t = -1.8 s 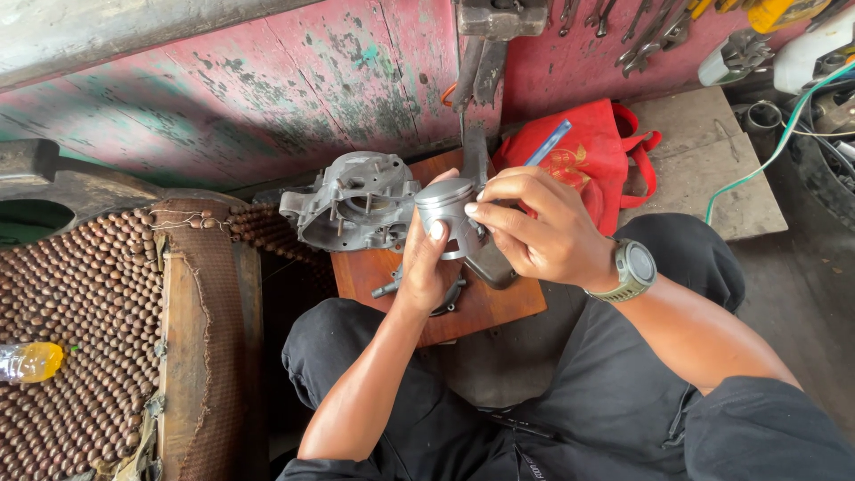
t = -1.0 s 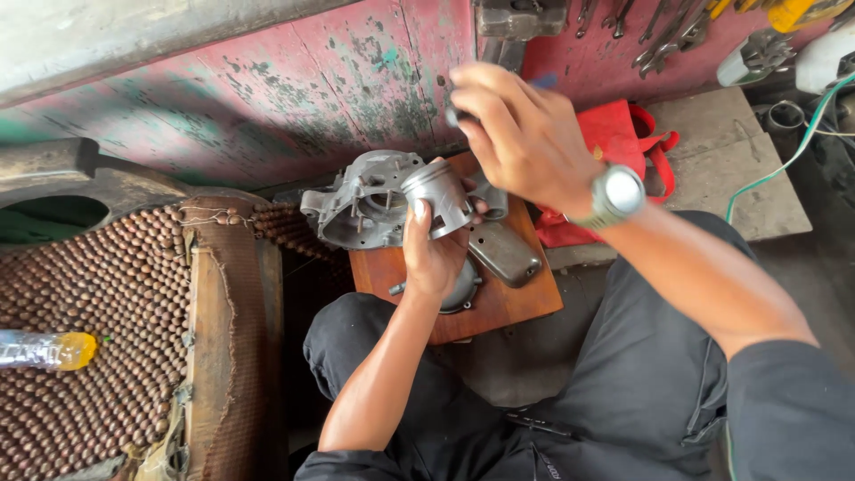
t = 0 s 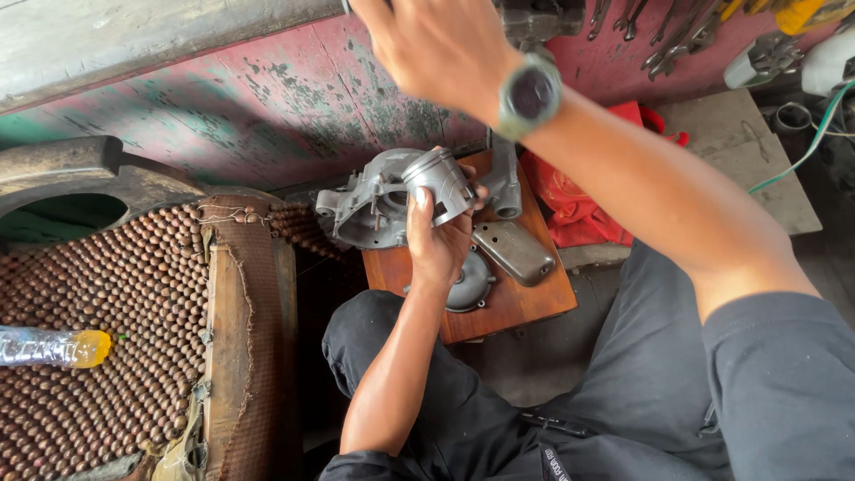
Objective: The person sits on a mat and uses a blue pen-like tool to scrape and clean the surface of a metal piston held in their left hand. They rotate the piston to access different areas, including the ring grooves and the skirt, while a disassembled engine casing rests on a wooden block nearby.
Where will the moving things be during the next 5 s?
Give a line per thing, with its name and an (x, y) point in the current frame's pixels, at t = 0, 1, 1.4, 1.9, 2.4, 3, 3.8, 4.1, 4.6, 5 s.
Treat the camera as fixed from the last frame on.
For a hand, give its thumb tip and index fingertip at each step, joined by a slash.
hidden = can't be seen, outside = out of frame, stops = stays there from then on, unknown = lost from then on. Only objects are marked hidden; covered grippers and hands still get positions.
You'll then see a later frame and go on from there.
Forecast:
silver metal piston: (440, 186) (479, 187) (482, 191) (477, 189) (482, 190) (486, 190) (479, 187) (476, 186) (472, 184) (467, 184)
blue pen-like scraping tool: hidden (567, 151) (607, 128) (571, 144) (573, 143) (575, 135) (561, 141) (566, 137) stops
left hand: (423, 193)/(441, 155) (472, 189)/(487, 177) (464, 193)/(490, 173) (464, 192)/(487, 176) (462, 189)/(495, 174) (464, 189)/(501, 175) (458, 188)/(488, 168) (446, 187)/(489, 167) (444, 191)/(464, 155) (445, 193)/(457, 151)
right hand: (379, 17)/outside (506, 195)/(494, 182) (533, 151)/(529, 140) (513, 194)/(504, 186) (517, 194)/(507, 191) (525, 185)/(513, 183) (518, 202)/(504, 202) (521, 197)/(507, 197) (519, 197)/(507, 194) (521, 189)/(510, 186)

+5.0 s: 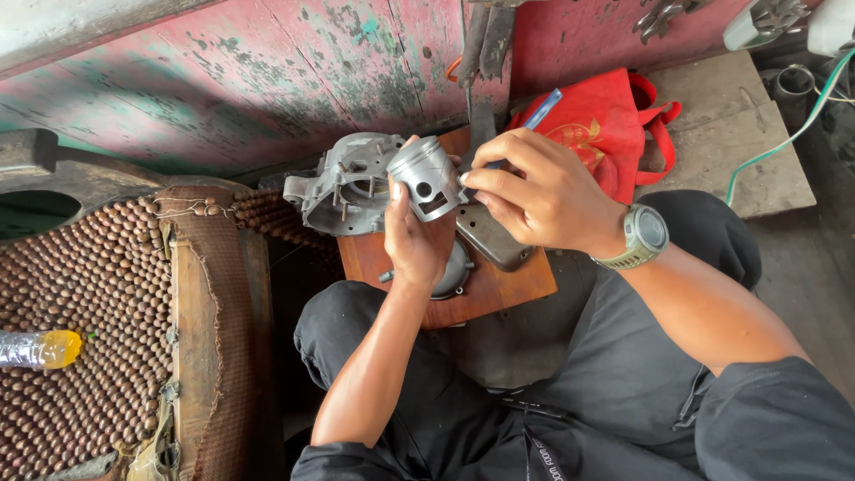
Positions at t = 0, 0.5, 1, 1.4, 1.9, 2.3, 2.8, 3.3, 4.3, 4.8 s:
blue pen-like scraping tool: (529, 126) (530, 125) (534, 122) (531, 124) (527, 127) (515, 141) (513, 143) (507, 151) (513, 149) (522, 139)
left hand: (401, 190)/(414, 141) (405, 190)/(409, 140) (410, 188)/(399, 146) (414, 186)/(394, 148) (398, 190)/(397, 145) (400, 185)/(391, 142) (405, 184)/(390, 153) (409, 188)/(403, 150) (404, 187)/(404, 148) (403, 187)/(403, 156)
right hand: (477, 188)/(466, 184) (476, 187)/(466, 181) (478, 182)/(469, 177) (475, 188)/(465, 183) (473, 191)/(463, 188) (465, 209)/(456, 208) (464, 212)/(451, 212) (460, 222)/(445, 220) (462, 220)/(449, 221) (471, 209)/(458, 207)

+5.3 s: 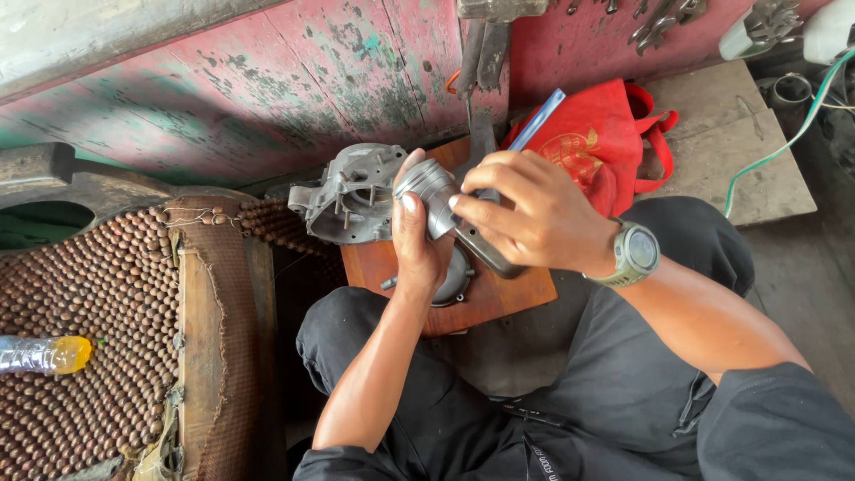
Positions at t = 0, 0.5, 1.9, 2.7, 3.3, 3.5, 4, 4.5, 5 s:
left hand: (406, 198)/(415, 155) (396, 197)/(411, 156) (404, 199)/(408, 150) (389, 200)/(406, 153) (392, 199)/(403, 154) (394, 200)/(402, 152) (403, 197)/(396, 155) stops

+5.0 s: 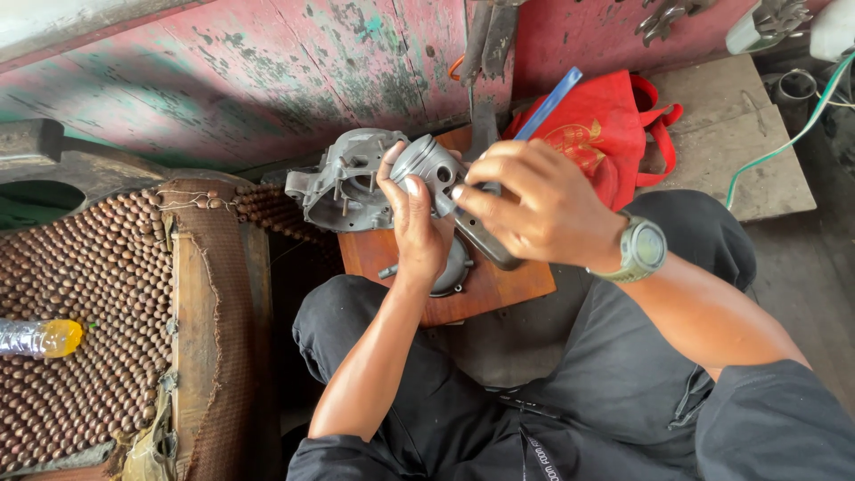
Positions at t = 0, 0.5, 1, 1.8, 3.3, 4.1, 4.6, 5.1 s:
blue pen-like scraping tool: (524, 134) (523, 135) (521, 137) (515, 145) (509, 153) (528, 135) (508, 152) (519, 139)
left hand: (407, 182)/(398, 147) (394, 186)/(397, 148) (392, 187)/(395, 147) (387, 191)/(397, 146) (386, 195)/(399, 149) (375, 195)/(393, 146) (380, 194)/(397, 147) (371, 191)/(388, 144)
right hand: (469, 200)/(458, 201) (469, 200)/(460, 199) (468, 202)/(458, 204) (464, 215)/(452, 211) (460, 221)/(444, 218) (470, 200)/(458, 194) (457, 223)/(444, 217) (461, 206)/(451, 200)

